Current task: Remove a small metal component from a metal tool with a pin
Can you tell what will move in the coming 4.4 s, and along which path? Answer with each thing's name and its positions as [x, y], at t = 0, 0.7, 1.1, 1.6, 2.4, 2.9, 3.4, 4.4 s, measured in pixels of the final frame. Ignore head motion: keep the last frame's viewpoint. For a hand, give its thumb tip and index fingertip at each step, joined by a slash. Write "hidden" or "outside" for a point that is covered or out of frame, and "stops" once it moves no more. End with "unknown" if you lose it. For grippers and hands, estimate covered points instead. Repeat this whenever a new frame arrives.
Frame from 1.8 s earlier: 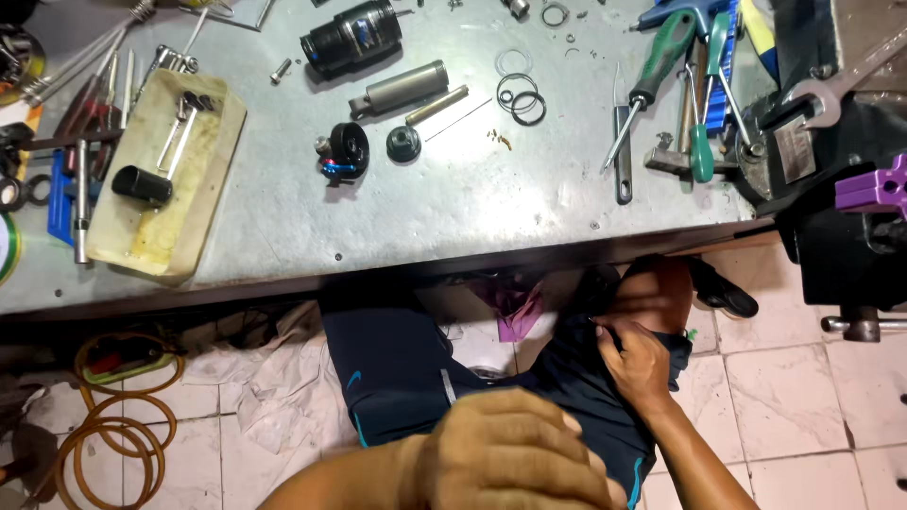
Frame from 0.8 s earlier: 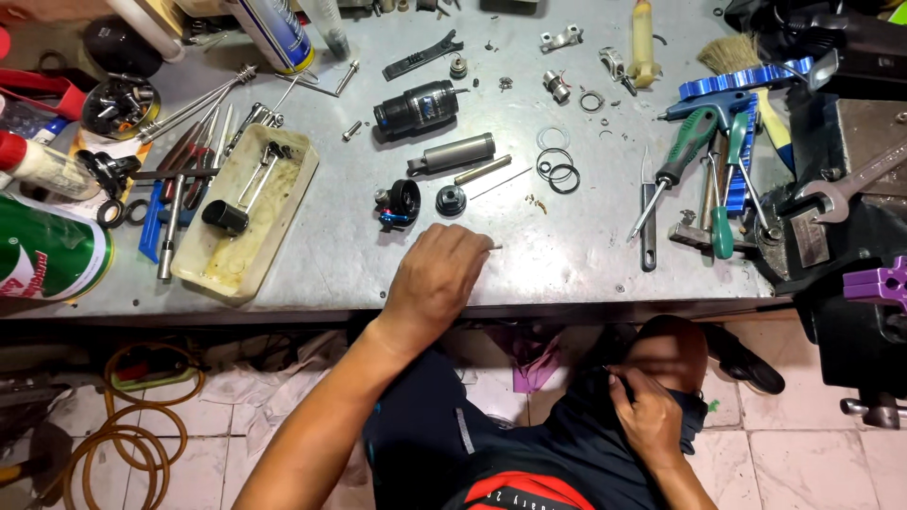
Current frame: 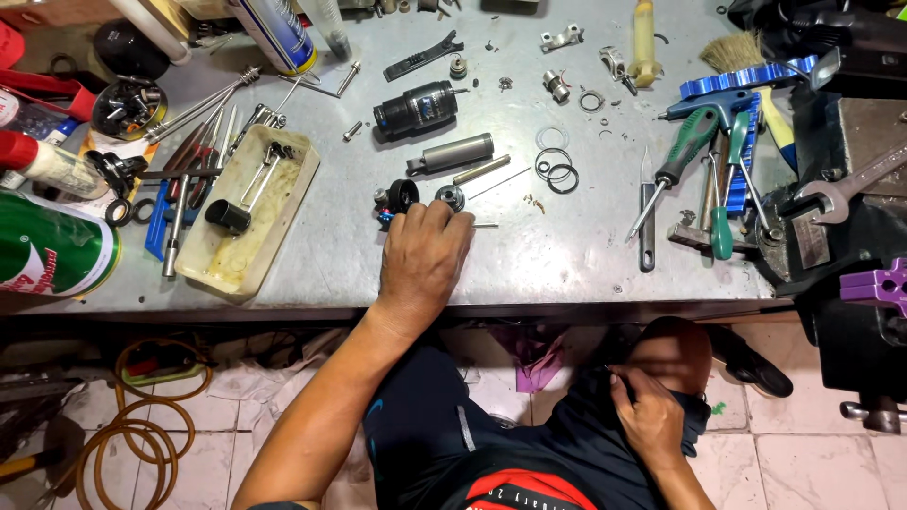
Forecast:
wire pin with looped end: hidden hidden hidden hidden [518, 374] [497, 383] [498, 393] [533, 378]
left hand: [465, 219]/[458, 231] [440, 423]/[448, 394] [418, 368]/[412, 342] [486, 387]/[493, 369] [496, 373]/[497, 371] [476, 389]/[472, 390] [473, 400]/[472, 402] [506, 385]/[507, 389]
right hand: [617, 380]/[615, 373] [621, 383]/[620, 376] [610, 384]/[610, 375] [572, 386]/[569, 375] [534, 378]/[533, 378] [523, 378]/[520, 377] [526, 389]/[524, 392] [556, 378]/[549, 374]

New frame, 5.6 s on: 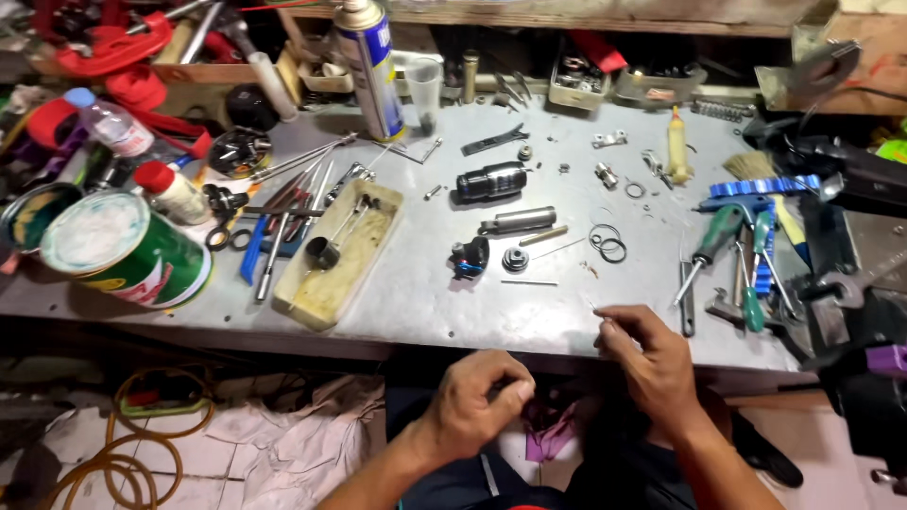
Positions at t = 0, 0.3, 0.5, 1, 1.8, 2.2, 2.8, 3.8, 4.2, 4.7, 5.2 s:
brass-colored hollow metal shaft: [543, 237] [543, 237] [543, 237] [543, 237] [543, 237] [554, 232] [573, 215] [561, 479] stops
wire pin with looped end: [602, 317] [615, 283] [619, 284] [624, 287] [621, 287] [624, 287] [624, 289] [590, 468] [583, 477] [577, 479] [576, 480]
left hand: [527, 383]/[528, 389] [549, 284]/[549, 279] [552, 246]/[550, 236] [551, 238]/[550, 230] [533, 239]/[529, 237] [539, 235]/[541, 235] [569, 234]/[575, 222] [569, 479]/[574, 469] [570, 483]/[571, 472] stops
right hand: [605, 334]/[598, 320] [619, 305]/[609, 288] [621, 305]/[612, 287] [623, 306]/[615, 288] [620, 308]/[612, 290] [623, 309]/[615, 290] [623, 310]/[616, 293] [604, 487]/[596, 471] [600, 500]/[589, 484] [594, 497]/[584, 486] [595, 500]/[583, 488]

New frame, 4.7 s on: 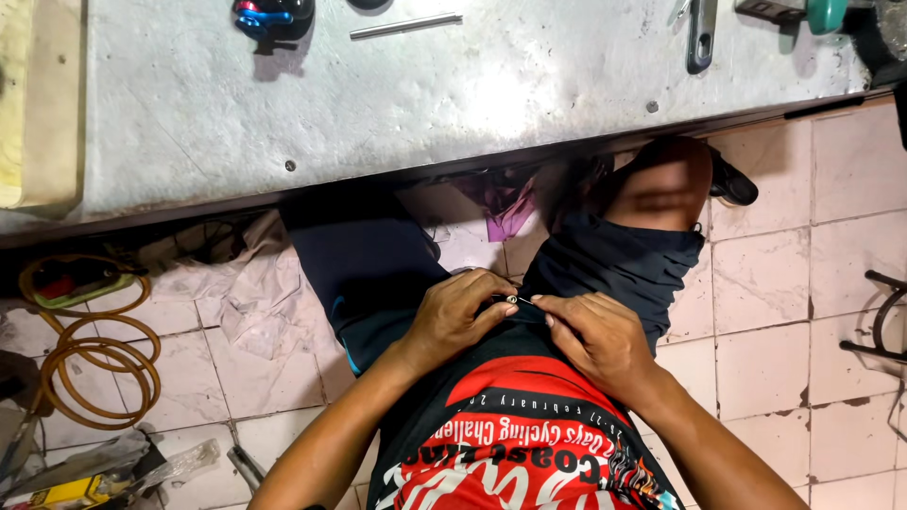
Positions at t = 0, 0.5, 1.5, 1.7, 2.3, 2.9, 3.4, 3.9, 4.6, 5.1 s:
thin silver metal tube: [405, 25] [405, 25] [405, 25] [405, 25] [405, 25] [405, 25] [405, 25] [463, 228] [524, 289] [540, 292]
brass-colored hollow metal shaft: [509, 299] [509, 299] [507, 293] [508, 291] [511, 296] [474, 284] [431, 274] [426, 294] [489, 294] [502, 312]
wire pin with looped end: [526, 300] [525, 301] [531, 302] [531, 301] [529, 299] [568, 60] [576, 48] [585, 37] stops
left hand: [515, 305]/[514, 294] [518, 303]/[518, 296] [512, 296]/[525, 281] [511, 293]/[523, 277] [512, 300]/[521, 287] [480, 284]/[489, 264] [448, 275]/[454, 256] [446, 289]/[453, 276] [490, 292]/[500, 278] [506, 310]/[517, 296]
right hand: [547, 314]/[535, 303] [549, 315]/[535, 305] [552, 315]/[533, 304] [551, 316]/[535, 304] [552, 318]/[539, 305] [589, 79]/[591, 53] [475, 28]/outside [513, 246]/[499, 225] [557, 297]/[551, 298] [565, 286]/[559, 282]

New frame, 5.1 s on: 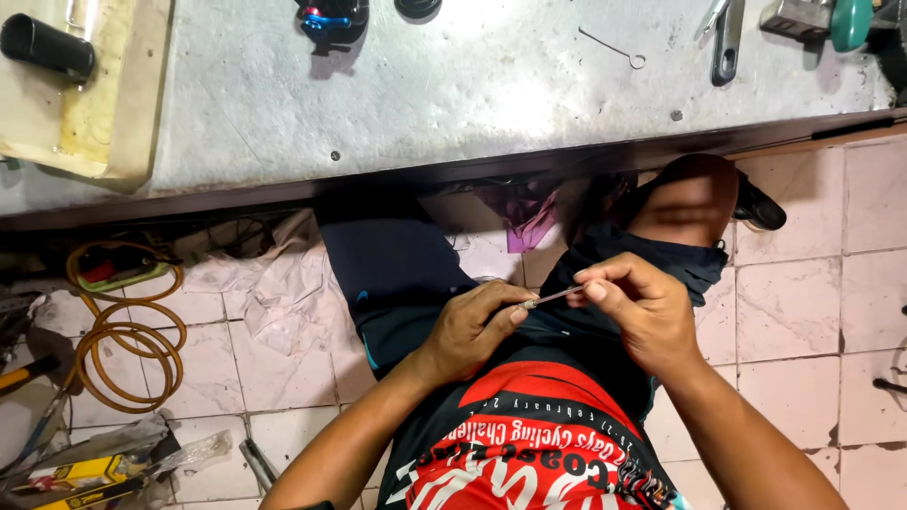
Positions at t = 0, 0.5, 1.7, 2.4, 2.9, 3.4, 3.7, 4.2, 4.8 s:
thin silver metal tube: [560, 295] [541, 305] [558, 303] [549, 310] [568, 322] [570, 323] [576, 325] [572, 325] [562, 323]
brass-colored hollow metal shaft: [523, 305] [529, 306] [529, 308] [534, 308] [538, 309] [537, 312] [542, 317] stops
left hand: [526, 306]/[538, 294] [534, 309]/[544, 299] [537, 313]/[535, 302] [537, 309]/[548, 299] [539, 311]/[551, 303] [540, 314]/[552, 305] [544, 320]/[555, 311] stops
right hand: [585, 288]/[579, 284] [550, 302]/[545, 299] [552, 308]/[554, 301] [554, 319]/[551, 311] [593, 333]/[593, 324] [589, 335]/[595, 326] [589, 334]/[595, 324] [582, 331]/[587, 323] [574, 330]/[575, 324]

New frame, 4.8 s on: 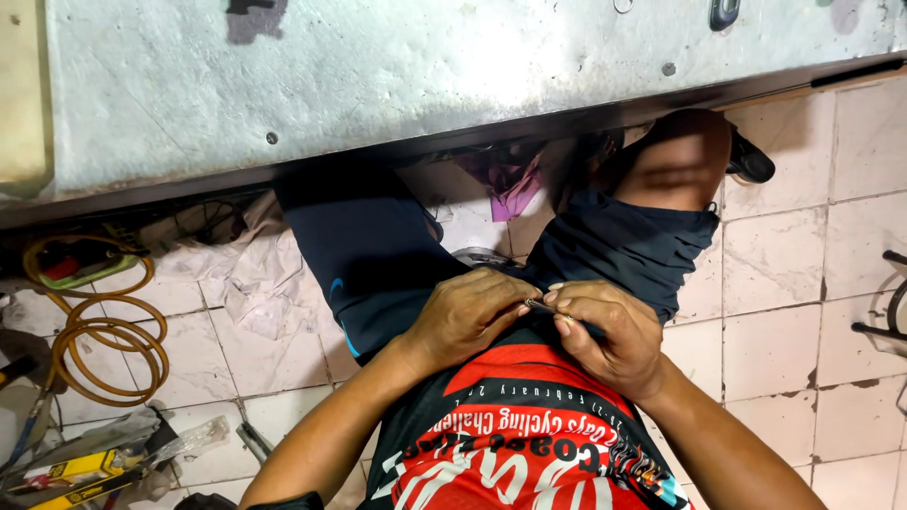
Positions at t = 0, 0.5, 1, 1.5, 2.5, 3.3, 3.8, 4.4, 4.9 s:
thin silver metal tube: [546, 307] [537, 304] [530, 297] [535, 291] [531, 291] [532, 293] [522, 287] [527, 291] [533, 291]
left hand: [531, 305]/[539, 298] [532, 308]/[541, 297] [531, 301]/[537, 292] [530, 300]/[533, 287] stops
right hand: [558, 315]/[560, 308] [548, 306]/[546, 301] [545, 296]/[542, 292] [557, 286]/[553, 283] [543, 290]/[542, 286] [550, 301]/[545, 288] [537, 295]/[530, 285] [534, 296]/[532, 288] [550, 295]/[550, 290]

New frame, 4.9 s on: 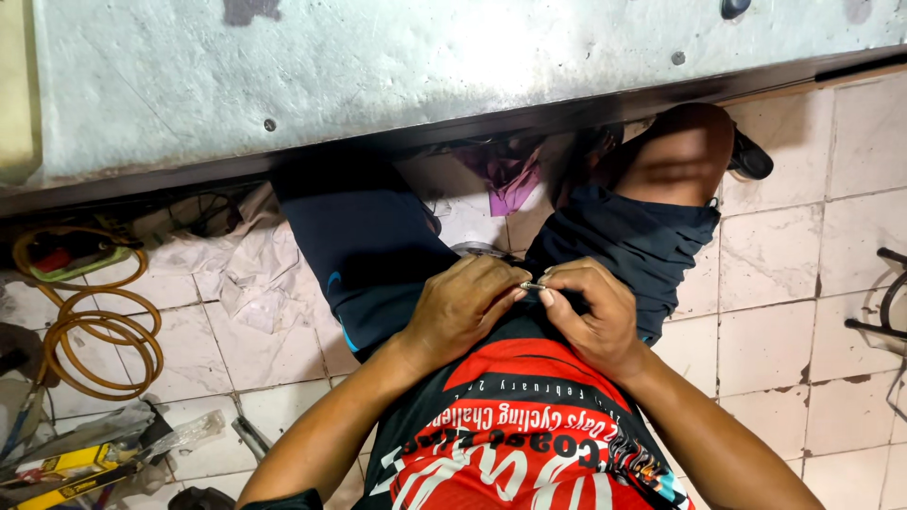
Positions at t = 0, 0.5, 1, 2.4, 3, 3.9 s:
thin silver metal tube: [534, 285] [535, 290] [543, 271] [541, 285] [563, 292] [563, 292]
right hand: [551, 289]/[552, 284] [546, 292]/[547, 286] [564, 272]/[564, 255] [552, 290]/[548, 278] [585, 294]/[583, 287] [577, 294]/[576, 286]

